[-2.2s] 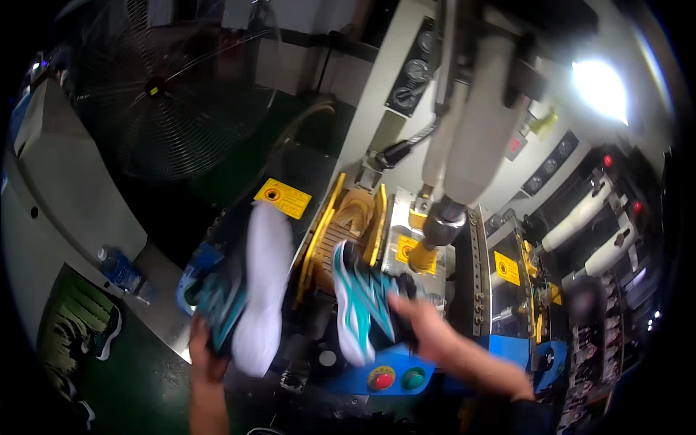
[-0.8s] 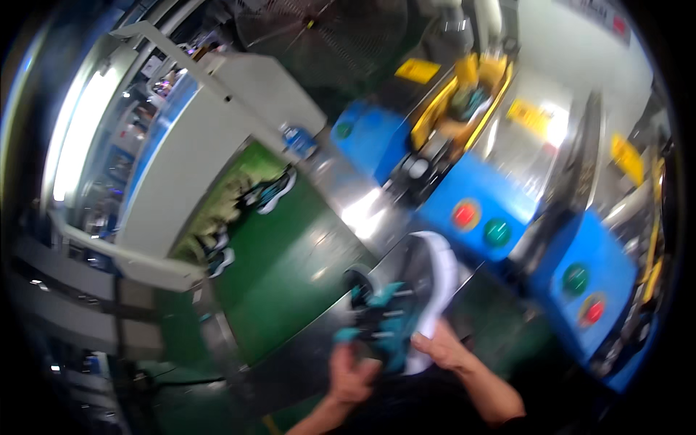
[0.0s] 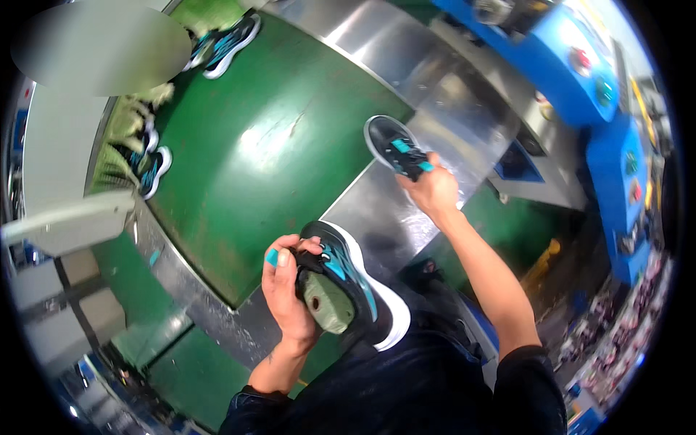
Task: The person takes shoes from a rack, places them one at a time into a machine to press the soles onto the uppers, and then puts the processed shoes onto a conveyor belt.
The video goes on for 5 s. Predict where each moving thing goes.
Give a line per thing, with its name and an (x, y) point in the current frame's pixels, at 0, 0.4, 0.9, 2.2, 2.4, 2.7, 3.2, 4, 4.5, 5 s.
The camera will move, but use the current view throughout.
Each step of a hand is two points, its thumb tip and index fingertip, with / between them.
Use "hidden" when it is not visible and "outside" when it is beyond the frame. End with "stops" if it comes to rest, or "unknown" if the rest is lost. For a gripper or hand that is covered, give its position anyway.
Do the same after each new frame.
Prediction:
black and teal sneaker: (350, 287) (463, 336) outside hidden hidden hidden hidden hidden hidden hidden
black and teal sneaker: (400, 150) (495, 324) outside hidden hidden hidden hidden hidden hidden hidden
black and teal sneaker: (152, 171) (152, 171) (152, 171) (152, 171) (155, 186) (313, 210) (480, 179) (620, 278) (651, 189) (634, 151)
left hand: (285, 254)/(300, 237) (476, 312)/(475, 279) outside (226, 240)/(215, 239) (222, 247)/(212, 245) (217, 232)/(208, 231) (431, 209)/(406, 142) (622, 152)/(621, 130) (643, 232)/(632, 183) (519, 283)/(515, 269)
right hand: (405, 182)/(433, 166) (491, 354)/(499, 333) outside (169, 155)/(151, 134) (164, 183)/(167, 166) (319, 202)/(332, 183) (483, 282)/(498, 170) (598, 301)/(604, 293) (651, 186)/(645, 182) (626, 148)/(636, 150)

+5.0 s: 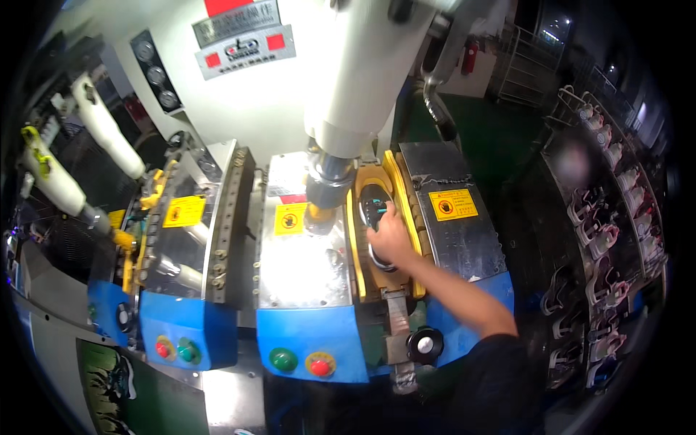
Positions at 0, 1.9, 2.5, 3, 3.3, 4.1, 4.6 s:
black and teal sneaker: hidden hidden hidden (140, 264) (140, 264) (147, 240) (142, 296)
black and teal sneaker: (123, 378) (123, 378) (169, 429) hidden (212, 423) (193, 348) (181, 234)
right hand: (373, 227)/(392, 200) (147, 425)/(126, 413) outside/(166, 416) outside outside/(220, 421) (204, 378)/(214, 364) (175, 240)/(185, 224)

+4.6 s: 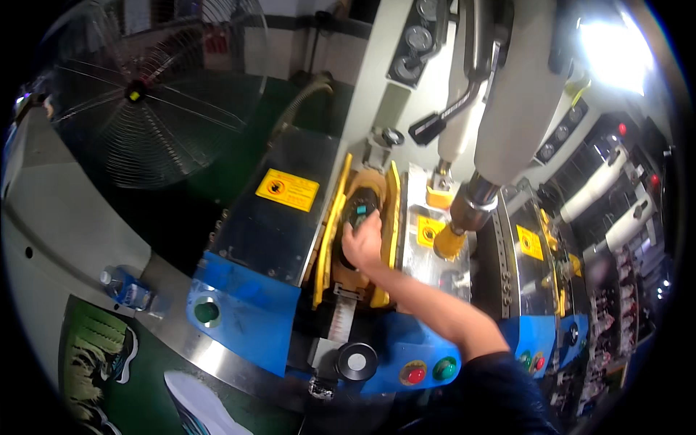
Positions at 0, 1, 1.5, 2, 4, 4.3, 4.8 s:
black and teal sneaker: (381, 313) outside outside hidden hidden hidden hidden
black and teal sneaker: (360, 221) (384, 265) stops
right hand: (349, 225)/(372, 212) outside/(417, 428) outside outside unknown

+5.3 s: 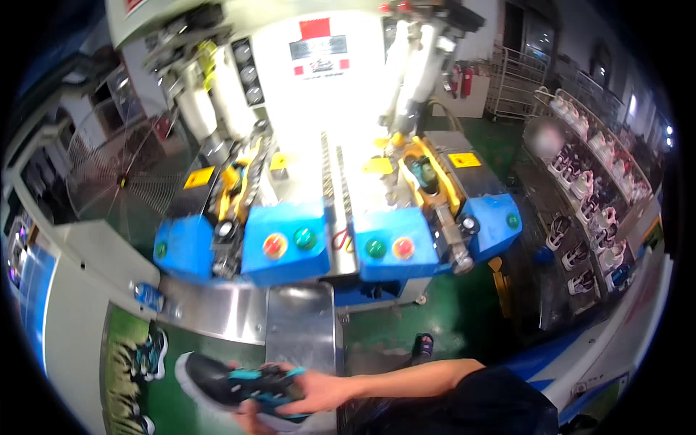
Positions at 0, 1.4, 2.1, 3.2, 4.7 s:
black and teal sneaker: (422, 174) (375, 272) (353, 337) (275, 396) (273, 430)
black and teal sneaker: (241, 391) (431, 156) (411, 160) hidden hidden
black and teal sneaker: (153, 352) (153, 352) (153, 352) (153, 352) outside
left hand: (256, 396)/(238, 374) (370, 318)/(358, 305) (336, 360)/(339, 360) (298, 392)/(267, 400) outside
right hand: (281, 410)/(262, 375) (427, 151)/(427, 159) (412, 168)/(422, 153) (328, 389)/(323, 387) outside/(214, 416)

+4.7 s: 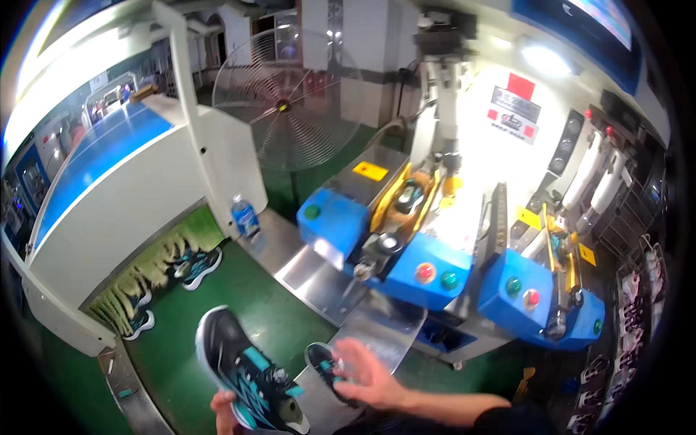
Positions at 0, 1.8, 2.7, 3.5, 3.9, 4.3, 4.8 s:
black and teal sneaker: (329, 370) (329, 370) (329, 370) (329, 370) (347, 392) hidden hidden
black and teal sneaker: (409, 198) (295, 272) (405, 266) (319, 393) (306, 406) hidden hidden
black and teal sneaker: (250, 375) (410, 205) (415, 188) hidden hidden hidden hidden
left hand: (232, 394)/(254, 364) (284, 355)/(264, 340) (348, 337)/(332, 327) (288, 413)/(294, 406) (257, 407)/(272, 402) outside unknown
right hand: (328, 392)/(330, 350) (405, 208)/(421, 201) (439, 306)/(445, 277) (373, 404)/(395, 377) (353, 404)/(359, 403) unknown

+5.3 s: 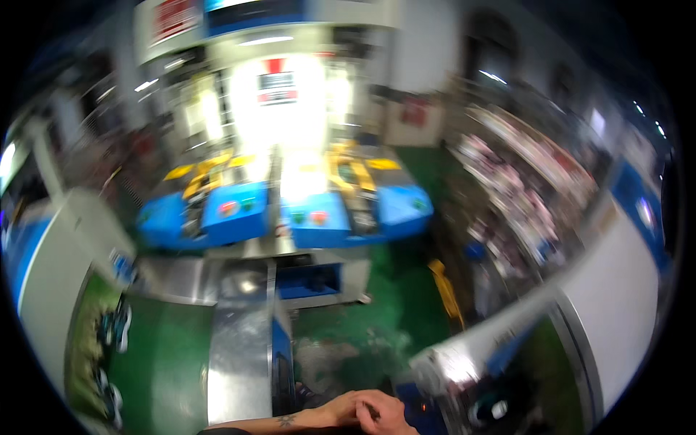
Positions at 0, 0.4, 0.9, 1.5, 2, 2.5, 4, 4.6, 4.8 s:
black and teal sneaker: hidden hidden hidden hidden (348, 171) (348, 171) (268, 290) (266, 301) (255, 316)
black and teal sneaker: (112, 405) (112, 405) (113, 409) (239, 365) (240, 313) (388, 224) (343, 195) (352, 188) (352, 188)
left hand: (370, 415)/(379, 402) (198, 411)/(191, 409) outside (181, 425)/(174, 426) (241, 319)/(234, 312) (347, 189)/(329, 182) (274, 288)/(272, 293) (249, 306)/(252, 312) (242, 323)/(237, 324)
right hand: (365, 404)/(362, 397) (216, 388)/(210, 380) (120, 405)/(108, 391) (229, 372)/(236, 364) (258, 314)/(251, 295) (406, 219)/(404, 214) (338, 177)/(344, 168) (266, 228)/(263, 218) (252, 256)/(246, 245)

